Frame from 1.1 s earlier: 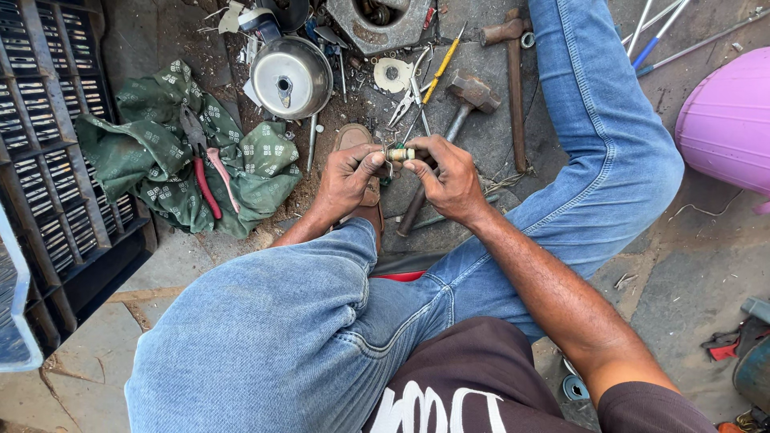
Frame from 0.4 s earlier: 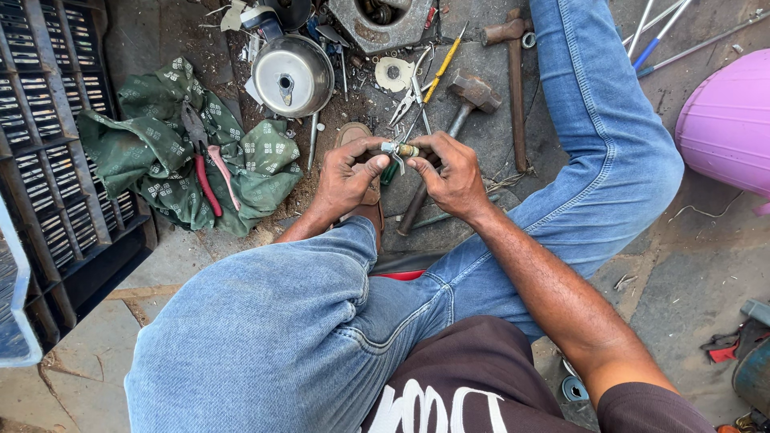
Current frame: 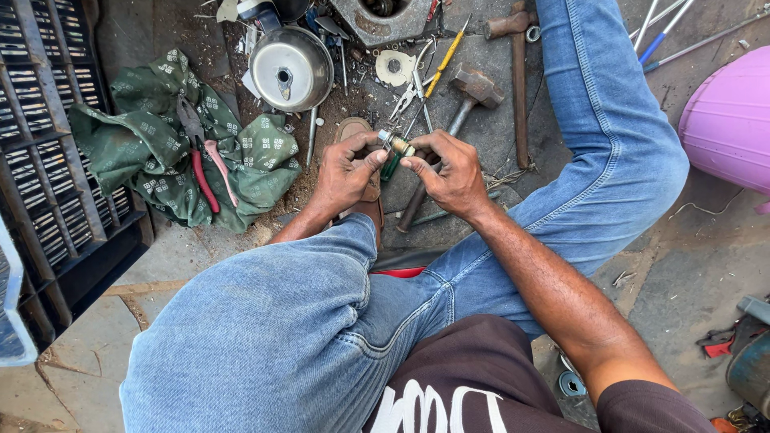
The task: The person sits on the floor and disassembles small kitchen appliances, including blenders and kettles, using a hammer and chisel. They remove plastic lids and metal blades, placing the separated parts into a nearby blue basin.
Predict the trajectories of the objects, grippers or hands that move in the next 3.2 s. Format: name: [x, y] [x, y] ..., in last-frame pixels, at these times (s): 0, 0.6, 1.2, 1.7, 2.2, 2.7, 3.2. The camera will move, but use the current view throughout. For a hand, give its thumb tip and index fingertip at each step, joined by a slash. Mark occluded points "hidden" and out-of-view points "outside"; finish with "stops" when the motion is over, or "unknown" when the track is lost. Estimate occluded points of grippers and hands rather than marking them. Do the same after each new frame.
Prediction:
small cylindrical brass and metal part: [396, 143] [394, 146] [392, 149] [399, 174] [398, 171] [425, 135] [428, 146]
left hand: [384, 155]/[387, 140] [381, 153]/[385, 140] [384, 151]/[391, 152] [385, 170]/[394, 167] [386, 157]/[396, 149] [399, 165]/[385, 141] [403, 154]/[390, 134]
right hand: [403, 163]/[412, 147] [400, 170]/[409, 150] [405, 167]/[424, 158] [405, 161]/[414, 157] [406, 176]/[409, 161] [438, 134]/[436, 138] [435, 146]/[441, 143]

